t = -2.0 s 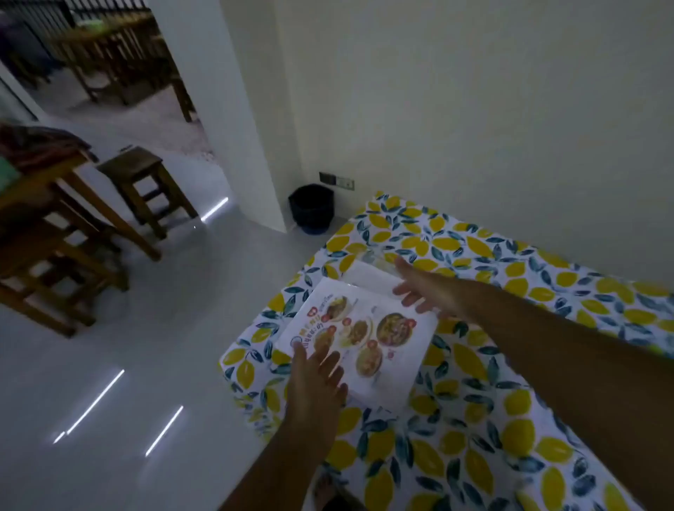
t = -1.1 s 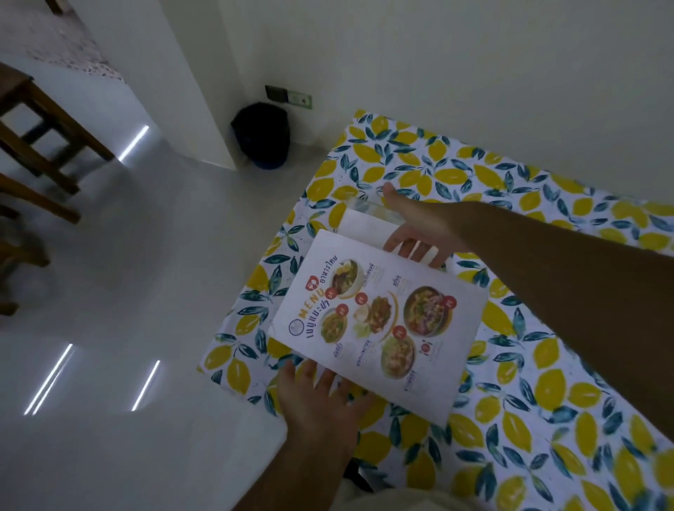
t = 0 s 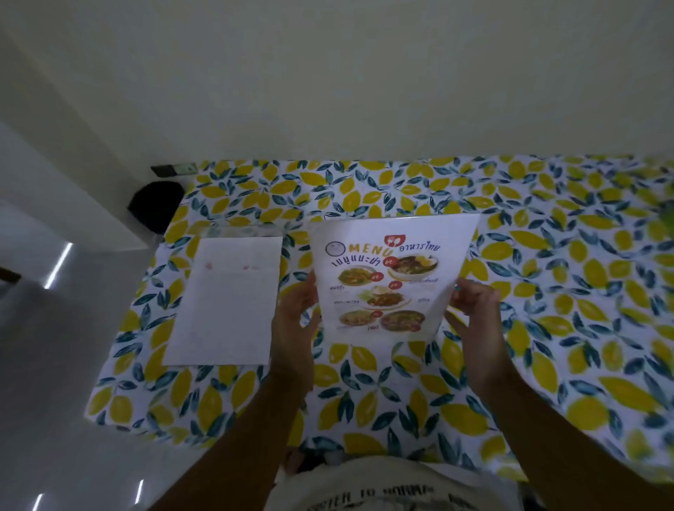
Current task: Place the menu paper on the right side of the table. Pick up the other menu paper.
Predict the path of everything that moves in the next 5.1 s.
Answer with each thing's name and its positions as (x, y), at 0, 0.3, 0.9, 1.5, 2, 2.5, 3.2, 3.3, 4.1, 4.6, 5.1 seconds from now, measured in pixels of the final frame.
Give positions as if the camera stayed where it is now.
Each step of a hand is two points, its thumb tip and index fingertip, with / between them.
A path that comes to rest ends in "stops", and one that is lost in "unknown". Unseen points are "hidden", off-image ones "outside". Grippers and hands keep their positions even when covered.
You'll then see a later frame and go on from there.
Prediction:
Thai food menu stand: (386, 282) (395, 290) (419, 291) (414, 291) stops
Chinese food menu stand: (226, 298) (226, 298) (226, 298) (226, 298) (226, 298) (226, 298) (215, 291) (207, 278) (215, 300) (228, 290) (242, 289)
left hand: (319, 291)/(315, 277) (307, 300)/(322, 284) (335, 302)/(348, 282) (333, 300)/(352, 283) (325, 315)/(329, 290) (219, 352)/(209, 321) (136, 315)/(151, 309) (117, 296)/(128, 289) (99, 275)/(122, 252) (119, 270)/(126, 247) (164, 311)/(161, 288)
right hand: (490, 287)/(451, 278) (500, 297)/(461, 284) (521, 299)/(487, 289) (509, 306)/(477, 291) (458, 323)/(458, 308) (267, 374)/(277, 334) (247, 318)/(244, 319) (249, 294)/(243, 295) (265, 267)/(260, 257) (301, 260)/(287, 246) (282, 302)/(296, 283)

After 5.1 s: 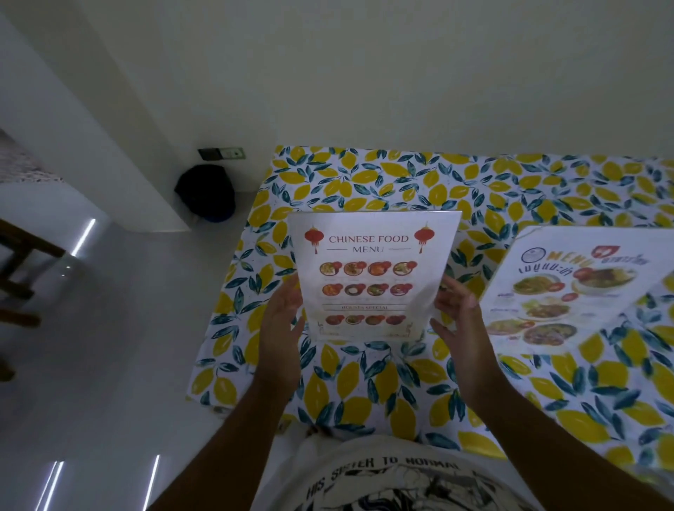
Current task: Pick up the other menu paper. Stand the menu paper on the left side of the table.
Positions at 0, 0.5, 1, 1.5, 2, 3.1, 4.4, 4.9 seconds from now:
Chinese food menu stand: (370, 279) (368, 274) (331, 183) (310, 101) (310, 98) (312, 101) (309, 109) (309, 109)
left hand: (303, 297)/(307, 274) (309, 307)/(311, 275) (272, 197)/(292, 171) (259, 90)/(273, 93) (262, 97)/(267, 88) (265, 101)/(275, 96) (338, 293)/(318, 260) (431, 343)/(408, 294)
right hand: (465, 296)/(435, 276) (455, 291)/(435, 271) (400, 179)/(388, 175) (351, 97)/(334, 93) (346, 85)/(342, 87) (348, 101)/(344, 96) (371, 311)/(380, 265) (485, 366)/(496, 314)

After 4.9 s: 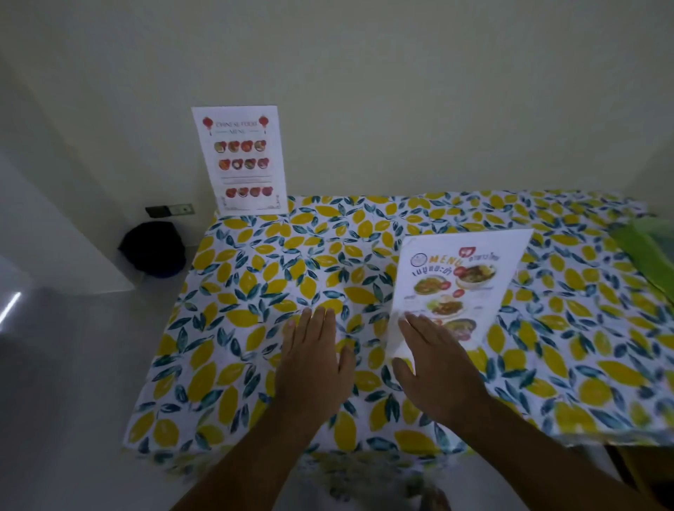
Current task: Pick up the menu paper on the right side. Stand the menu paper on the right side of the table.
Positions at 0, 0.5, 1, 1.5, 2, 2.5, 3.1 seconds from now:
Thai food menu stand: (453, 293) (453, 293) (447, 294) (463, 283) (575, 221) (644, 136) (635, 154)
left hand: (348, 340)/(329, 303) (459, 339)/(431, 305) (398, 293)/(412, 291) (414, 283)/(422, 265) (554, 194)/(551, 187) (643, 114)/(654, 104) (653, 128)/(635, 134)
right hand: (394, 353)/(401, 311) (490, 343)/(483, 308) (540, 278)/(510, 278) (568, 270)/(529, 264) outside/(649, 200) outside outside

